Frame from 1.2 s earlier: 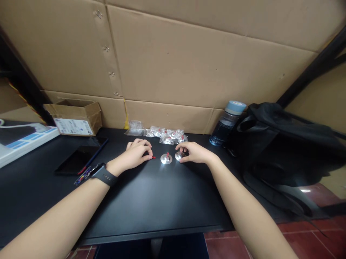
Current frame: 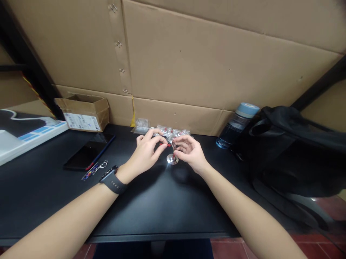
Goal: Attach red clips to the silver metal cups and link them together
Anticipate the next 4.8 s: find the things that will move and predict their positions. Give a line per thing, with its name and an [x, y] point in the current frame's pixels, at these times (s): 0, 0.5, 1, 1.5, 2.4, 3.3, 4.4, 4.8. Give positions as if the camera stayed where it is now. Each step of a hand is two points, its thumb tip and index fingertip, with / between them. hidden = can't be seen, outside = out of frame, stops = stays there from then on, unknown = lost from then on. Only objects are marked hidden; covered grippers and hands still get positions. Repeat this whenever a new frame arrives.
silver metal cup: [174, 145] [173, 149] [171, 149] [170, 149] [171, 147] [167, 149] [163, 157] [162, 159]
red clip: [168, 145] [171, 149] [169, 149] [170, 151] [170, 150] [164, 154] [165, 153] [164, 156]
left hand: [166, 144]/[166, 145] [167, 148]/[168, 149] [166, 149]/[169, 148] [167, 149]/[169, 149] [166, 148]/[168, 148] [173, 154]/[171, 145] [164, 154]/[163, 156] [163, 156]/[162, 157]
right hand: [173, 153]/[177, 142] [171, 157]/[175, 142] [171, 159]/[174, 143] [170, 159]/[173, 144] [171, 156]/[177, 142] [172, 150]/[171, 153] [181, 151]/[178, 149] [178, 156]/[174, 153]

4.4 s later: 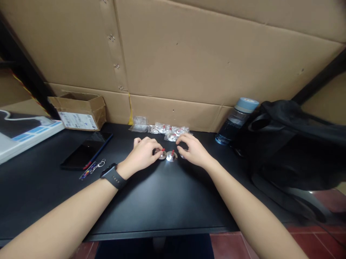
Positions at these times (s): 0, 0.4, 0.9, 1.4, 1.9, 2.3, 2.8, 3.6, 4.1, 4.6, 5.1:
silver metal cup: [171, 156] [171, 156] [171, 156] [171, 156] [171, 156] [171, 156] [171, 156] [173, 159] [172, 158] [171, 151] [170, 146]
silver metal cup: [162, 155] [161, 157] [160, 156] [160, 156] [160, 156] [160, 156] [160, 156] [161, 157] [161, 157] [163, 151] [166, 146]
red clip: [174, 153] [174, 153] [174, 153] [174, 153] [174, 153] [174, 153] hidden hidden hidden [173, 150] [176, 146]
small clear plastic bag: hidden hidden [140, 123] [140, 123] [138, 123] [137, 124] [163, 139] stops
left hand: [162, 151]/[162, 153] [162, 153]/[161, 155] [145, 138]/[143, 134] [143, 138]/[140, 135] [135, 135]/[136, 131] [136, 134]/[137, 131] [163, 149]/[163, 147] [161, 154]/[161, 156] [162, 155]/[162, 157] [162, 149]/[162, 151] [164, 144]/[165, 144]
right hand: [180, 148]/[177, 146] [177, 154]/[173, 151] [177, 154]/[172, 151] [178, 154]/[174, 151] [178, 155]/[174, 153] [178, 155]/[174, 153] [175, 157]/[170, 156] [176, 157]/[178, 158] [176, 156]/[177, 158] [176, 150]/[176, 153] [172, 145]/[172, 149]

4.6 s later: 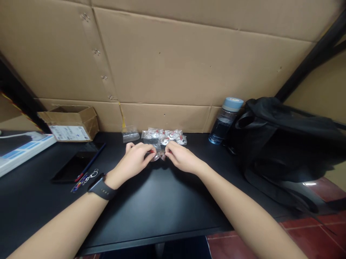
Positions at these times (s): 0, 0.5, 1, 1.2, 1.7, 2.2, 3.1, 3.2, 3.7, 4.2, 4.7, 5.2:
silver metal cup: [163, 155] [160, 150] [161, 150] [166, 144] [175, 143] [173, 156] [166, 158] [164, 157] hidden hidden hidden hidden
silver metal cup: [156, 155] [159, 150] [160, 150] [165, 144] [174, 143] [172, 158] [165, 159] [163, 158] hidden hidden hidden hidden
red clip: [165, 153] [167, 150] [169, 145] [170, 144] [178, 143] [175, 154] hidden hidden hidden hidden hidden hidden
red clip: [153, 152] [156, 148] [156, 149] [158, 144] [171, 142] hidden hidden hidden hidden hidden hidden hidden
small clear plastic bag: [153, 144] [153, 144] [153, 144] [153, 144] [159, 150] [158, 151] [161, 156] [162, 157] [163, 159] [159, 156] [159, 150] [158, 155]
left hand: [155, 154]/[155, 155] [155, 148]/[156, 148] [157, 149]/[157, 148] [150, 143]/[151, 145] [155, 164]/[159, 158] [158, 171]/[164, 162] [155, 175]/[168, 169] [155, 177]/[168, 170] [151, 165]/[163, 171] [153, 156]/[156, 152] [153, 150]/[151, 154] [154, 156]/[157, 152]
right hand: [168, 153]/[168, 156] [161, 149]/[163, 152] [161, 152]/[158, 142] [164, 152]/[163, 136] [169, 149]/[168, 138] [172, 163]/[168, 154] [171, 161]/[165, 158] [169, 158]/[165, 155] [164, 154]/[163, 151] [166, 159]/[166, 154] [166, 151]/[168, 155] [168, 156]/[162, 151]

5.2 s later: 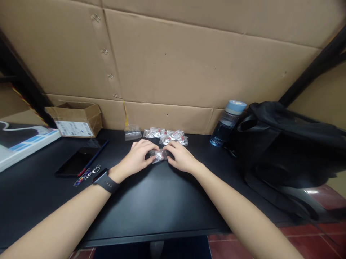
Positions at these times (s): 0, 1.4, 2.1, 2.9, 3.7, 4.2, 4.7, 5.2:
silver metal cup: hidden hidden hidden hidden hidden [179, 161] [175, 162] [172, 164]
small clear plastic bag: [159, 155] [161, 153] [160, 151] [151, 137] stops
left hand: [155, 156]/[158, 153] [152, 154]/[156, 147] [160, 169]/[168, 156] [155, 151]/[157, 143] [152, 151]/[153, 146] [141, 162]/[143, 154] [139, 156]/[141, 155] [144, 156]/[142, 158]
right hand: [168, 157]/[163, 152] [167, 155]/[165, 155] [167, 153]/[167, 154] [169, 152]/[168, 152] [170, 160]/[168, 155] [182, 169]/[173, 158] [179, 172]/[169, 160] [182, 171]/[164, 162]

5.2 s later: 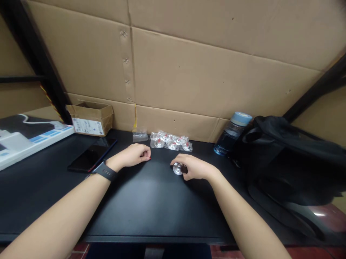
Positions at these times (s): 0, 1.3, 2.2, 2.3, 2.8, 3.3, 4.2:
silver metal cup: [178, 168] [174, 154] [168, 155] [168, 155] [167, 155] [166, 154] [169, 155]
red clip: [149, 158] [163, 155] stops
left hand: [151, 157]/[149, 159] [164, 156]/[164, 155] [167, 156]/[167, 157] [167, 156]/[167, 156] [165, 156]/[166, 156] [165, 156]/[166, 156] [167, 156]/[169, 153]
right hand: [186, 176]/[170, 165] [176, 161]/[169, 150] [169, 163]/[166, 148] [169, 163]/[166, 148] [166, 162]/[167, 156] [170, 157]/[169, 158] [171, 160]/[170, 160]

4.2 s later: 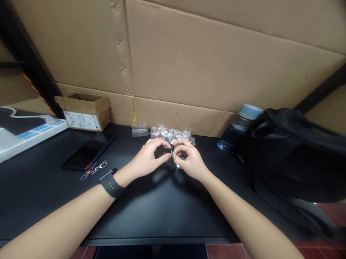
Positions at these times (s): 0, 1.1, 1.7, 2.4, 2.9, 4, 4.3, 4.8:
silver metal cup: [171, 152] [171, 163] [168, 156] stops
silver metal cup: [180, 164] [180, 164] [183, 165] [183, 165] [184, 165] [181, 162] [178, 157] [176, 156]
red clip: hidden hidden [145, 154] [146, 152] hidden [157, 157] [155, 155] [157, 154]
left hand: [169, 153]/[171, 150] [168, 159]/[168, 161] [152, 162]/[152, 154] [148, 157]/[148, 158] [150, 154]/[147, 157] [161, 158]/[159, 161] [159, 156]/[158, 157] [160, 155]/[158, 156]
right hand: [173, 157]/[173, 158] [172, 162]/[172, 161] [185, 171]/[180, 164] [184, 170]/[175, 166] [189, 174]/[176, 165] [186, 166]/[175, 161] [182, 162]/[172, 154] [179, 163]/[170, 153]

